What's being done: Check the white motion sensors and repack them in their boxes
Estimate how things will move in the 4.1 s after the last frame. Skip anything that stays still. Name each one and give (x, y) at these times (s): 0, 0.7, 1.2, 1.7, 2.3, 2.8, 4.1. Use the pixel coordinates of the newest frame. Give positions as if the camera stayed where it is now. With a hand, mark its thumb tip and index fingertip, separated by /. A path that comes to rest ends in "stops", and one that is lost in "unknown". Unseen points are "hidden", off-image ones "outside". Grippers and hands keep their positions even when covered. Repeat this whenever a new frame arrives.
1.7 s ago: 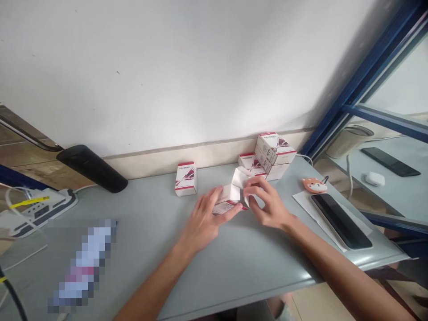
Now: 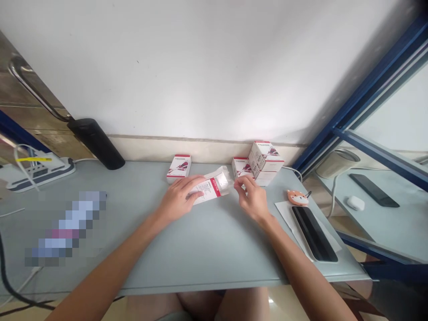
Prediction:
white and red sensor box: (203, 190) (197, 193) (202, 193) (209, 179) stops
white motion sensor: (221, 181) (226, 193) (240, 176) (225, 185) (202, 186) (197, 188) (201, 184)
clear plastic bag: (225, 180) (229, 193) (240, 177) (224, 186) (227, 162) (219, 169) (206, 167)
left hand: (199, 191)/(205, 181) (185, 181)/(192, 181) (196, 200)/(203, 188) (199, 188)/(204, 182) (196, 190)/(205, 184) (192, 199)/(203, 190) (199, 186)/(209, 177)
right hand: (237, 186)/(235, 188) (235, 189)/(234, 179) (259, 175)/(254, 170) (243, 180)/(240, 174) (244, 148)/(248, 144) (225, 169)/(231, 159) (215, 179)/(212, 177)

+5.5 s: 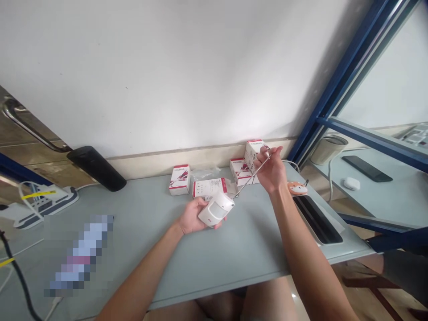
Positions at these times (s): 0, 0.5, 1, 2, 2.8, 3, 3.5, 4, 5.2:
white motion sensor: (216, 210) (215, 209) (222, 214) (201, 200) (175, 187) (176, 189) (190, 194) (183, 190) (203, 204)
clear plastic bag: (207, 174) (207, 174) (207, 174) (207, 174) (207, 174) (207, 175) (209, 164) (209, 164) (215, 172)
left hand: (209, 204)/(228, 206) (208, 203)/(227, 204) (215, 205)/(232, 213) (193, 194)/(208, 194) (170, 188)/(179, 184) (172, 188)/(179, 187) (183, 189)/(196, 191) (176, 187)/(188, 186) (196, 198)/(212, 197)
right hand: (279, 144)/(269, 156) (274, 146)/(266, 155) (303, 144)/(296, 152) (218, 178)/(214, 172) (219, 175)/(215, 179) (220, 174)/(215, 177) (237, 169)/(226, 161) (234, 172)/(224, 162) (229, 175)/(226, 159)

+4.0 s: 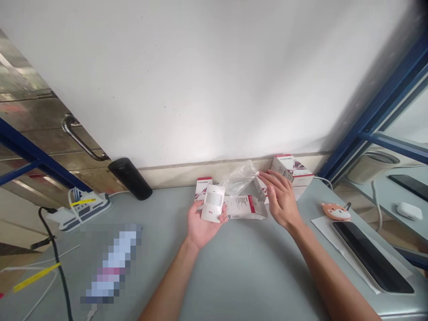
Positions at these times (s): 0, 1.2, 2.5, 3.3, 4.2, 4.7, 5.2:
white motion sensor: (213, 203) (234, 220) (226, 215) (222, 213) (235, 206) (235, 211) (240, 216)
clear plastic bag: (240, 177) (246, 187) (237, 194) (240, 188) (231, 189) (232, 194) (238, 195)
left hand: (206, 200)/(218, 200) (227, 214)/(243, 214) (219, 209)/(231, 206) (216, 208)/(224, 195) (229, 206)/(226, 204) (227, 212)/(227, 208) (239, 216)/(230, 199)
right hand: (268, 188)/(255, 176) (262, 190)/(257, 173) (242, 195)/(236, 202) (241, 199)/(240, 200) (240, 208)/(239, 192) (241, 211)/(239, 192) (248, 216)/(243, 191)

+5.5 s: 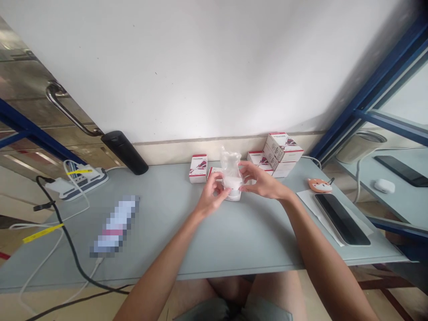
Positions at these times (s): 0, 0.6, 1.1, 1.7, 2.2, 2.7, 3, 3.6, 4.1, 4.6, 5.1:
white motion sensor: (232, 186) (235, 186) (236, 187) (235, 188) (234, 188) (231, 187) (218, 175) (214, 172) (217, 170) (218, 171) (218, 176)
clear plastic bag: (231, 169) (237, 177) (237, 182) (235, 187) (234, 187) (232, 188) (218, 175) (217, 172) (219, 170) (220, 170) (220, 176)
left hand: (231, 188)/(224, 179) (235, 193)/(224, 180) (236, 196)/(232, 183) (239, 198)/(233, 189) (238, 193)/(230, 184) (236, 189)/(228, 181) (208, 168)/(212, 167) (203, 168)/(206, 165) (208, 169)/(208, 162) (213, 171)/(205, 167) (208, 170)/(210, 169)
right hand: (240, 190)/(236, 166) (242, 193)/(237, 179) (244, 194)/(243, 188) (242, 195)/(239, 188) (239, 200)/(240, 194) (238, 196)/(236, 190) (235, 183)/(238, 186) (226, 185)/(226, 186) (234, 176)/(236, 173) (245, 169)/(242, 168) (226, 184)/(225, 166)

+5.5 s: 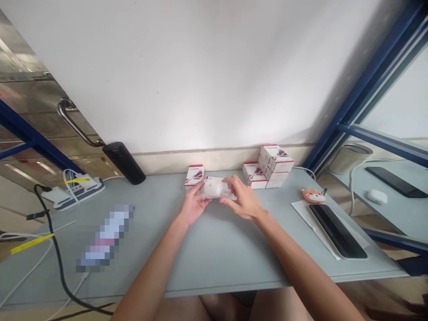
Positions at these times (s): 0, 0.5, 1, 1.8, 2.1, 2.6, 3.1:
white motion sensor: (213, 187) (213, 184) (209, 182) (225, 187) (228, 190) (223, 185) (217, 188)
clear plastic bag: (215, 187) (214, 184) (212, 182) (222, 188) (226, 191) (221, 185) (215, 188)
left hand: (205, 181)/(208, 179) (203, 180)/(204, 176) (200, 179)/(201, 176) (223, 200)/(210, 176) (225, 203)/(223, 187) (212, 184)/(210, 181) (208, 180)/(212, 187)
right hand: (220, 197)/(222, 183) (227, 181)/(230, 185) (227, 184)/(230, 171) (241, 170)/(242, 183) (242, 169)/(246, 184) (236, 174)/(241, 185) (230, 181)/(234, 188)

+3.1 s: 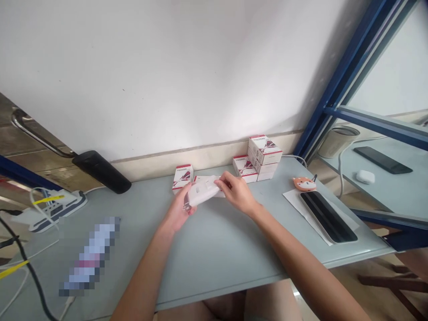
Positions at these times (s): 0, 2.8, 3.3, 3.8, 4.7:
white and red sensor box: (215, 189) (215, 189) (215, 189) (215, 189) (196, 208)
white motion sensor: (203, 190) (217, 180) (218, 181) (222, 175) (233, 200)
clear plastic bag: (202, 191) (215, 182) (216, 183) (220, 177) (233, 200)
right hand: (216, 182)/(222, 188) (232, 168)/(230, 171) (233, 168)/(231, 170) (237, 165)/(233, 167) (234, 184)/(229, 186)

